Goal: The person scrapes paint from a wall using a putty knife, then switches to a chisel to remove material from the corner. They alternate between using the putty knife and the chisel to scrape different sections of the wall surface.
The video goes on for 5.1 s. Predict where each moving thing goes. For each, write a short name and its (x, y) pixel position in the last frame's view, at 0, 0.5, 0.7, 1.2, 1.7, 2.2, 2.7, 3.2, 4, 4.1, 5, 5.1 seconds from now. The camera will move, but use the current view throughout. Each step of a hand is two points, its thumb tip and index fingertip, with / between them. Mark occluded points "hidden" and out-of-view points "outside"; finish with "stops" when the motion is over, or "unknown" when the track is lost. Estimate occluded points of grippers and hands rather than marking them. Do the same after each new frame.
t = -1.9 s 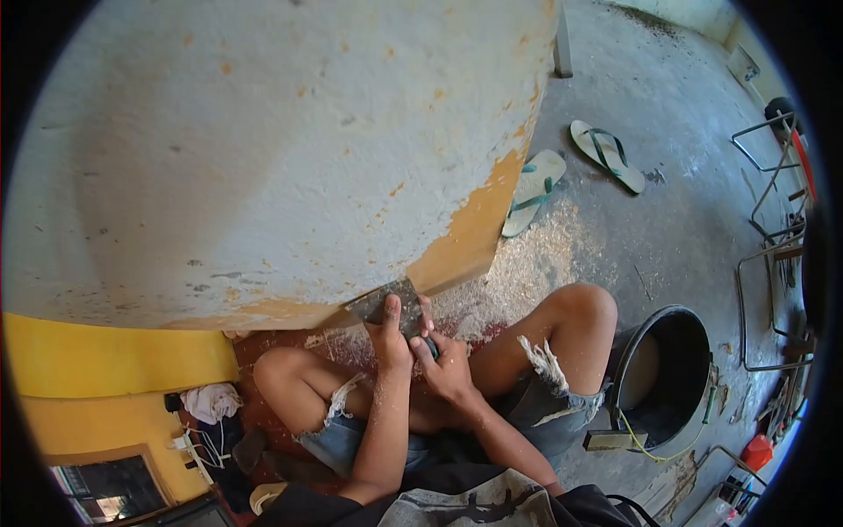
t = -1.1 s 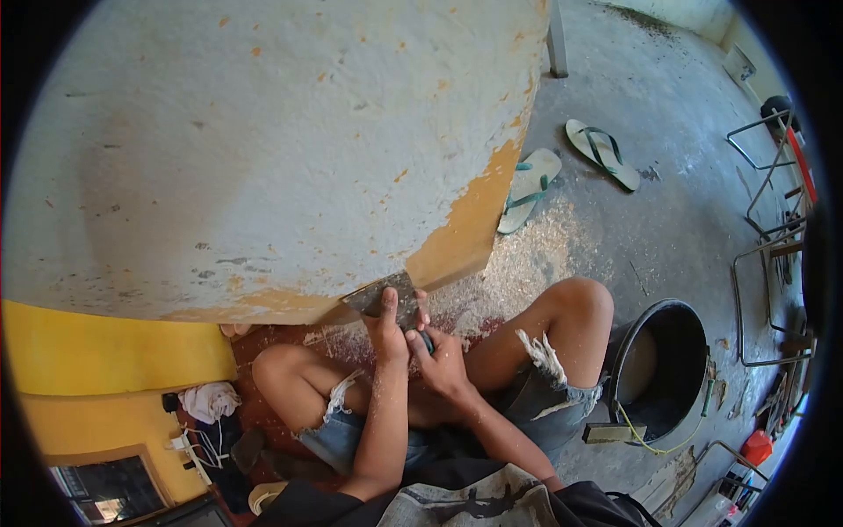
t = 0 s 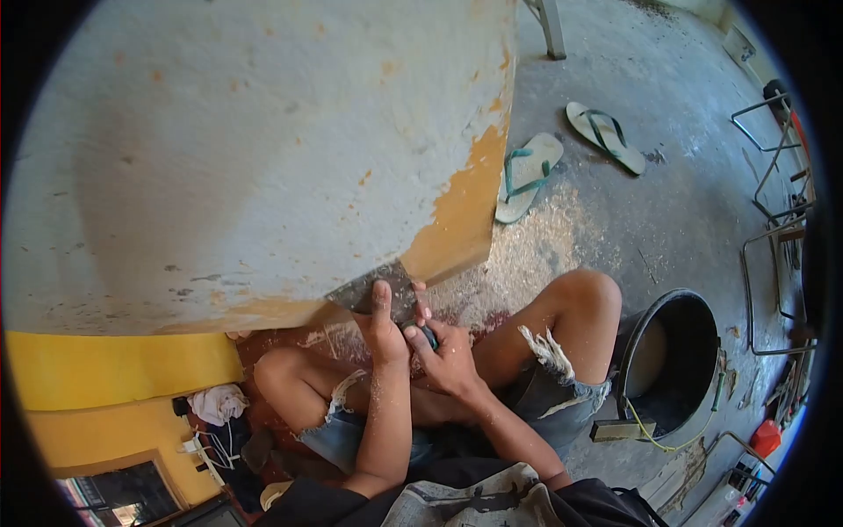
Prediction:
left hand: (377, 282)/(407, 288) (375, 280)/(406, 285) (367, 285)/(403, 290) (356, 287)/(396, 289) (356, 287)/(392, 290) (373, 279)/(400, 282) (383, 279)/(401, 276) (378, 281)/(396, 278) (390, 278)/(405, 279) stops

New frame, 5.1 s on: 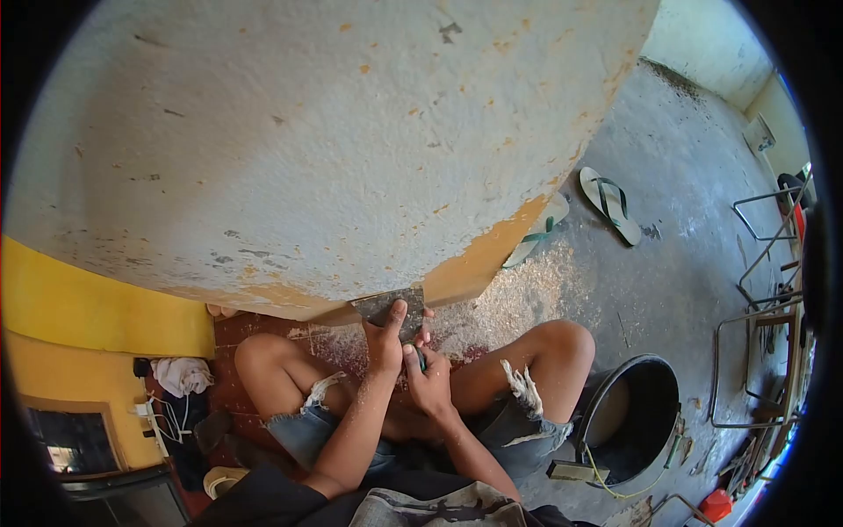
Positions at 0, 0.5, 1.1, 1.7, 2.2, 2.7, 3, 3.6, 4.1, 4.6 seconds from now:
left hand: (400, 298)/(413, 303) (403, 296)/(414, 302) (403, 290)/(415, 296) (404, 293)/(415, 297) (408, 289)/(421, 293) (407, 287)/(422, 297) (410, 285)/(424, 296) (415, 290)/(427, 296) stops

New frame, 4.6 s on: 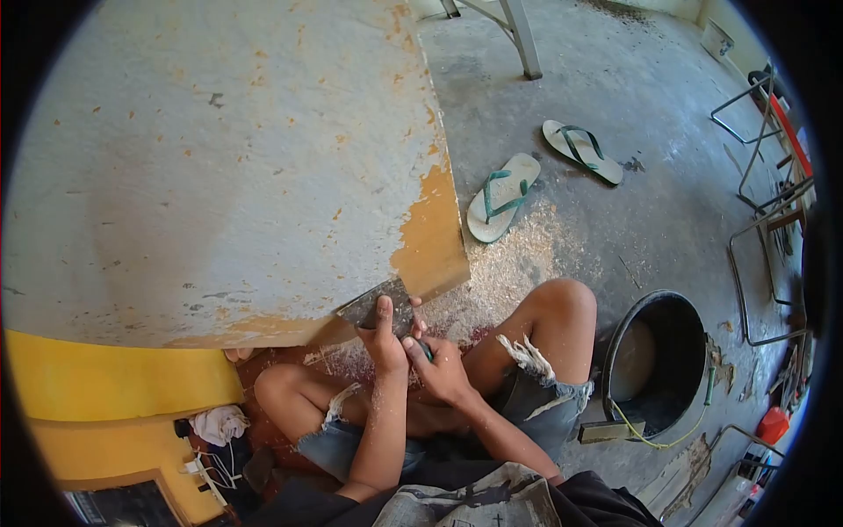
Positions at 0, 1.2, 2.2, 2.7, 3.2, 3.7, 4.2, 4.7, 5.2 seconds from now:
metal putty knife with green and black handle: (391, 316) (391, 314) (386, 306) (387, 307) (387, 309) (391, 342) (477, 323) (492, 307) (481, 323)
left hand: (380, 295)/(400, 298) (374, 290)/(403, 296) (372, 287)/(402, 293) (375, 284)/(406, 288) (374, 288)/(397, 290) (369, 322)/(397, 316) (426, 396)/(425, 380) stops
right hand: (406, 342)/(414, 354) (408, 338)/(415, 351) (409, 337)/(417, 353) (412, 338)/(420, 354) (409, 339)/(418, 355) (405, 367)/(413, 360) (470, 316)/(467, 322) (486, 300)/(471, 309) (489, 313)/(468, 323)

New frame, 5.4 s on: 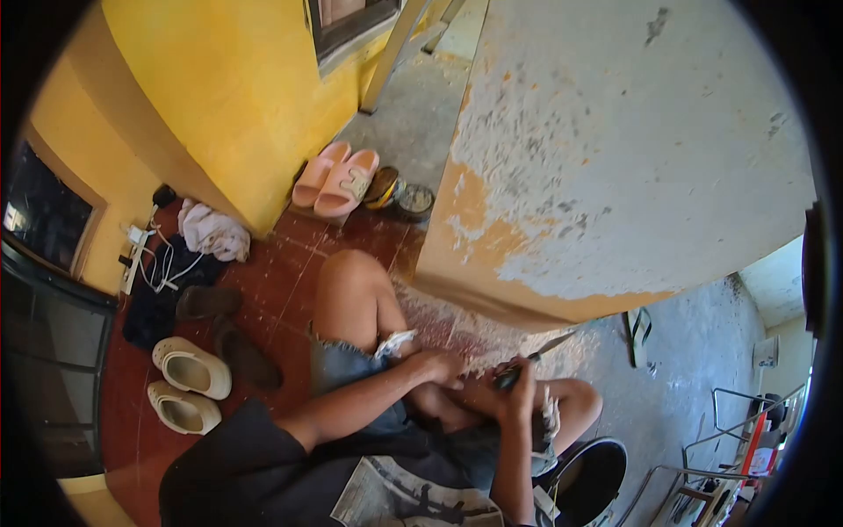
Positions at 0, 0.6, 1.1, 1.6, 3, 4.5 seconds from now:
metal putty knife with green and black handle: (535, 354) (503, 463) (507, 428) (555, 323) (537, 320) (554, 318)
left hand: (459, 389)/(463, 376) (477, 423)/(492, 407) (462, 393)/(474, 370) (577, 335)/(582, 331) (559, 317)/(564, 318) (578, 317)/(581, 319)
right hand: (523, 359)/(512, 364) (465, 486)/(471, 489) (499, 454)/(490, 451) (535, 358)/(524, 354) (528, 349)/(508, 364) (545, 354)/(522, 370)

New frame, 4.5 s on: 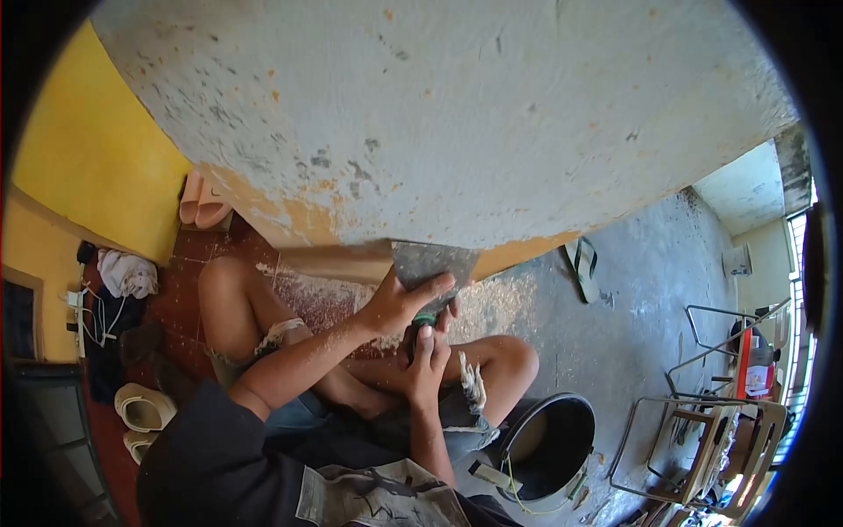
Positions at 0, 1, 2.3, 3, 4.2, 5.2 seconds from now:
metal putty knife with green and black handle: (427, 286) (437, 286) (475, 319) (399, 363) (512, 310) (504, 307)
left hand: (450, 282)/(462, 281) (460, 281)/(470, 280) (364, 338)/(370, 326) (311, 394)/(338, 388) (509, 492)/(438, 430) (502, 454)/(423, 417)
right hand: (428, 330)/(408, 352) (437, 332)/(418, 353) (475, 323)/(442, 336) (405, 371)/(426, 360) (451, 251)/(455, 294) (440, 271)/(457, 302)

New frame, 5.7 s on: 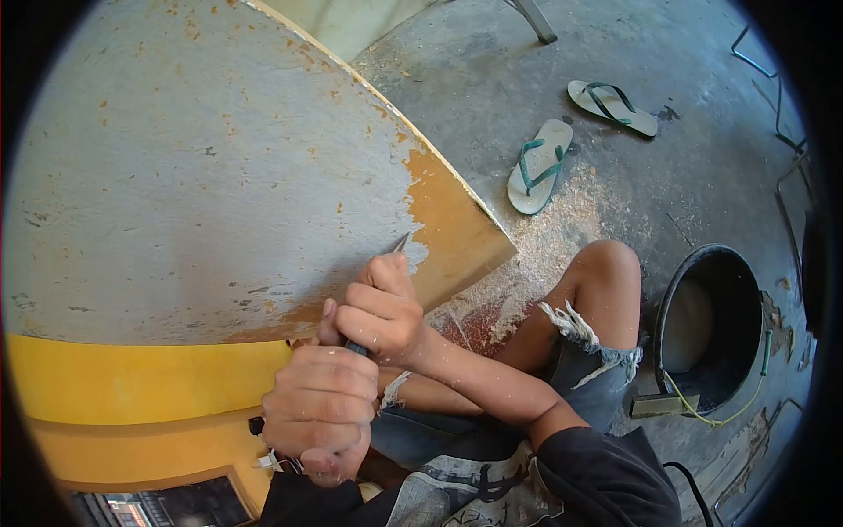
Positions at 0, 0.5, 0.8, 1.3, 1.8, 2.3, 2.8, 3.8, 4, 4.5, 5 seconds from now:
metal putty knife with green and black handle: (370, 300) (369, 305) (368, 304) (361, 304) (366, 304) (367, 310) (368, 313) (377, 310) (377, 309) (384, 309) (393, 297)
left hand: (312, 447)/(344, 426) (316, 432)/(343, 420) (309, 448)/(337, 428) (312, 402)/(342, 406) (350, 393)/(354, 404) (343, 422)/(356, 421) (348, 469)/(362, 439) (358, 431)/(373, 429) (389, 457)/(388, 434) (381, 463)/(385, 433) (364, 420)/(376, 416)
right hand: (334, 307)/(352, 308) (346, 301)/(368, 320) (341, 309)/(361, 325) (346, 308)/(361, 317) (357, 296)/(378, 317) (349, 319)/(363, 327) (346, 321)/(362, 334) (353, 330)/(365, 327) (355, 318)/(377, 333) (360, 334)/(372, 328) (366, 329)/(375, 324)

